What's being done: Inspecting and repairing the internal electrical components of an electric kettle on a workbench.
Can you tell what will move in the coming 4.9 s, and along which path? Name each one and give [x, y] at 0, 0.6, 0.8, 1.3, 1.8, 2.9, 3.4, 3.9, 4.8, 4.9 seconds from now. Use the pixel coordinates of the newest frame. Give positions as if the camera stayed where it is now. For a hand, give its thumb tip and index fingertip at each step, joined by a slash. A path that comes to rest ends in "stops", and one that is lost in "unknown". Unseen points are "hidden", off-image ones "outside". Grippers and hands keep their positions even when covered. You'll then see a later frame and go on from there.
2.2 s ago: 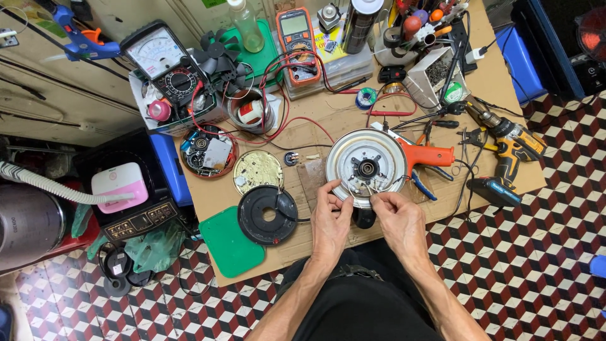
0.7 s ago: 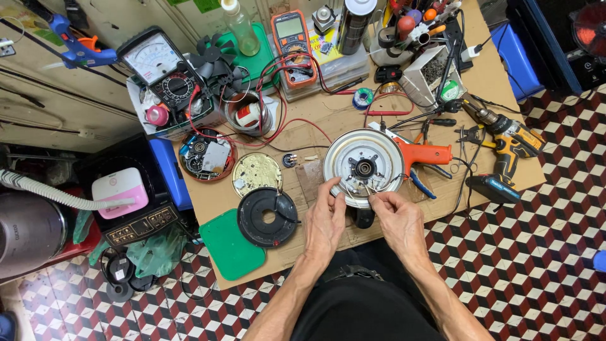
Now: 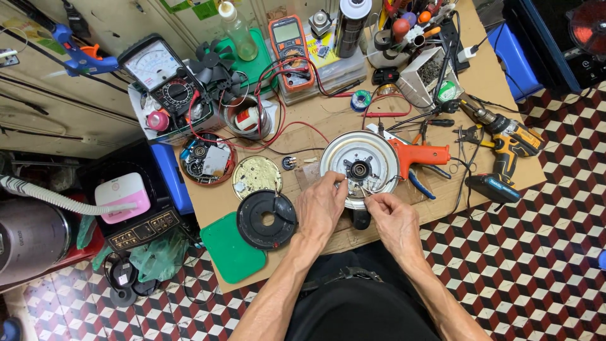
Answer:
left hand: [345, 183]/[340, 180] [342, 208]/[338, 206] [348, 207]/[345, 212] [347, 206]/[351, 213] [348, 206]/[351, 214] [355, 202]/[355, 207] [366, 201]/[366, 206] stops
right hand: [368, 200]/[369, 205] [365, 201]/[366, 206] [363, 206]/[364, 209] [363, 205]/[365, 208] [377, 207]/[374, 206] [375, 198]/[374, 199] [382, 190]/[377, 199] [389, 175]/[386, 183] [391, 188]/[386, 194] [389, 191]/[385, 198]

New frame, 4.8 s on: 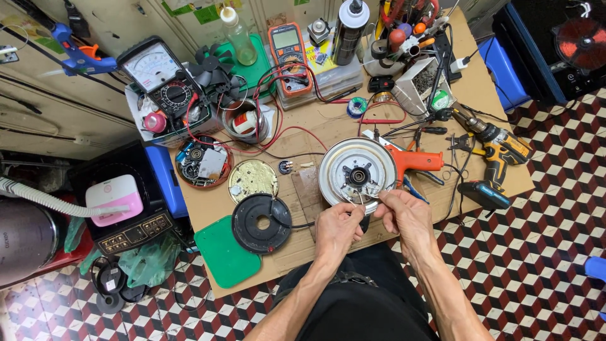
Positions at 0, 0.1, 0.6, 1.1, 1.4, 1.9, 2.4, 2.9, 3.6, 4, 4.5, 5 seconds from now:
left hand: [363, 207]/[361, 212] [363, 207]/[361, 211] [361, 206]/[360, 211] [359, 206]/[361, 210] [344, 208]/[341, 206] [350, 198]/[343, 192] [350, 198]/[342, 194] [346, 197]/[342, 193] [257, 214]/[256, 212] [270, 209]/[266, 204] [276, 209]/[273, 208] [299, 202]/[295, 189]
right hand: [384, 194]/[379, 199] [382, 197]/[379, 204] [384, 197]/[380, 207] [365, 204]/[361, 206] [367, 200]/[365, 205] [364, 202]/[361, 208] [360, 204]/[357, 209] [361, 206]/[360, 214] [366, 210]/[363, 220] [367, 207]/[365, 220] stops

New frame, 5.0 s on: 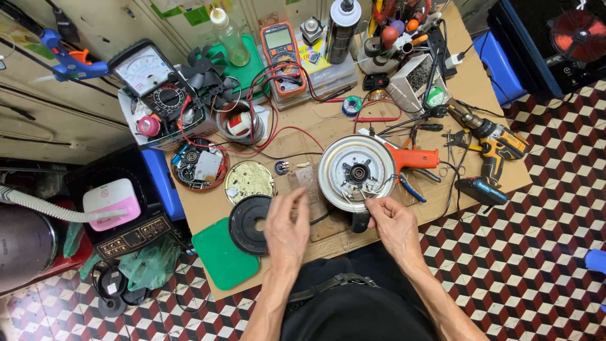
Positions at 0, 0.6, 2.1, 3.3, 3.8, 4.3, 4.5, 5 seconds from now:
left hand: [298, 200]/[295, 187] [343, 188]/[339, 185] [337, 194]/[332, 191] [337, 194]/[335, 186] [337, 190]/[334, 189] [336, 189]/[332, 188] [336, 188]/[334, 188] [310, 209]/[312, 204]
right hand: [369, 202]/[366, 212] [368, 206]/[364, 213] [360, 209]/[359, 215] [361, 209]/[359, 214] [360, 209]/[357, 213] [368, 211]/[363, 215] [348, 236]/[369, 230] [363, 203]/[372, 206]

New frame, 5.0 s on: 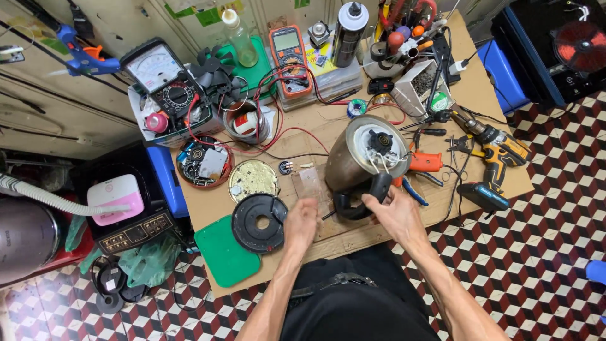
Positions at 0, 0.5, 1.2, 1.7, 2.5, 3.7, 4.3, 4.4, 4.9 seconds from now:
steel electric kettle with black handle: [365, 163] [355, 167] [346, 173] [347, 171] [336, 176] [329, 182] stops
left hand: [312, 205]/[314, 201] [333, 220]/[335, 202] [322, 227]/[314, 217] [327, 220]/[308, 221] [335, 220]/[320, 209] [338, 215]/[337, 211] [337, 213]/[335, 206] [337, 213]/[338, 210] [338, 212]/[339, 212]
right hand: [365, 198]/[373, 202] [374, 192]/[375, 196] [370, 195]/[370, 199] [346, 220]/[356, 221] [337, 235]/[352, 227] [339, 241]/[350, 230] stops

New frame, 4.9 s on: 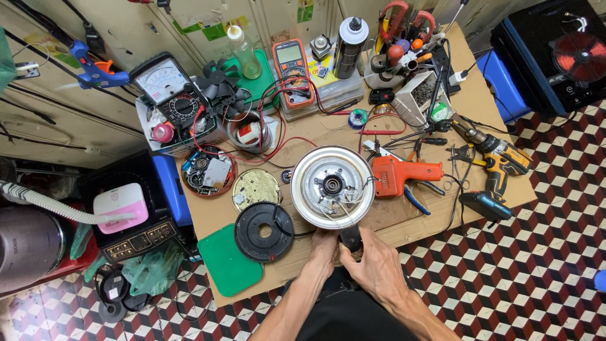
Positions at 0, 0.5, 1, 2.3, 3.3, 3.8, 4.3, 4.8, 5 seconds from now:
steel electric kettle with black handle: [332, 190] [337, 181] [341, 175] [347, 166] [377, 173] [376, 175] [363, 172] [360, 174] [364, 171]
left hand: [340, 219]/[341, 218] [337, 221]/[327, 209] [339, 217]/[334, 207] [323, 194]/[305, 185] [396, 190]/[356, 170] [381, 192]/[355, 173] [369, 183]/[347, 162] stops
right hand: [344, 247]/[356, 237] [342, 238]/[356, 230] [345, 228]/[358, 221] [354, 219]/[370, 214] [334, 118]/[337, 121] [397, 110]/[394, 96] [467, 148]/[472, 133] [446, 113]/[446, 110] [437, 86]/[449, 81]

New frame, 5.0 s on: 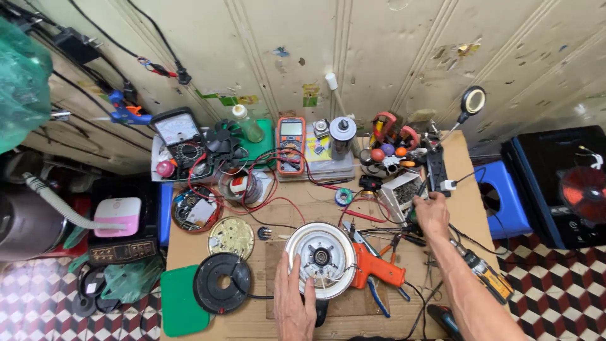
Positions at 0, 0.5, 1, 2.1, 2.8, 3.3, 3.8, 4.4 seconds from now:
steel electric kettle with black handle: [320, 261] [326, 262] [321, 276] [328, 277] stops
red multimeter probe with lead: [364, 216] [364, 216] [364, 216] [364, 216] [338, 194] [471, 196] [347, 184] [316, 245]
black multimeter probe with lead: [383, 230] [383, 230] [383, 230] [383, 230] [337, 200] [464, 200] [324, 190] [325, 195]
left hand: [309, 281]/[294, 256] [316, 281]/[299, 258] [259, 259]/[260, 251] [309, 216]/[313, 226] [260, 230]/[273, 223] [237, 249]/[247, 240] [283, 237]/[307, 222] [305, 263]/[308, 256]
right hand: [417, 198]/[432, 195] [370, 233]/[384, 210] [324, 287]/[338, 247] [381, 272]/[397, 245] [355, 180]/[323, 180] [487, 188]/[461, 188] [339, 216]/[326, 215] [312, 189]/[286, 186]

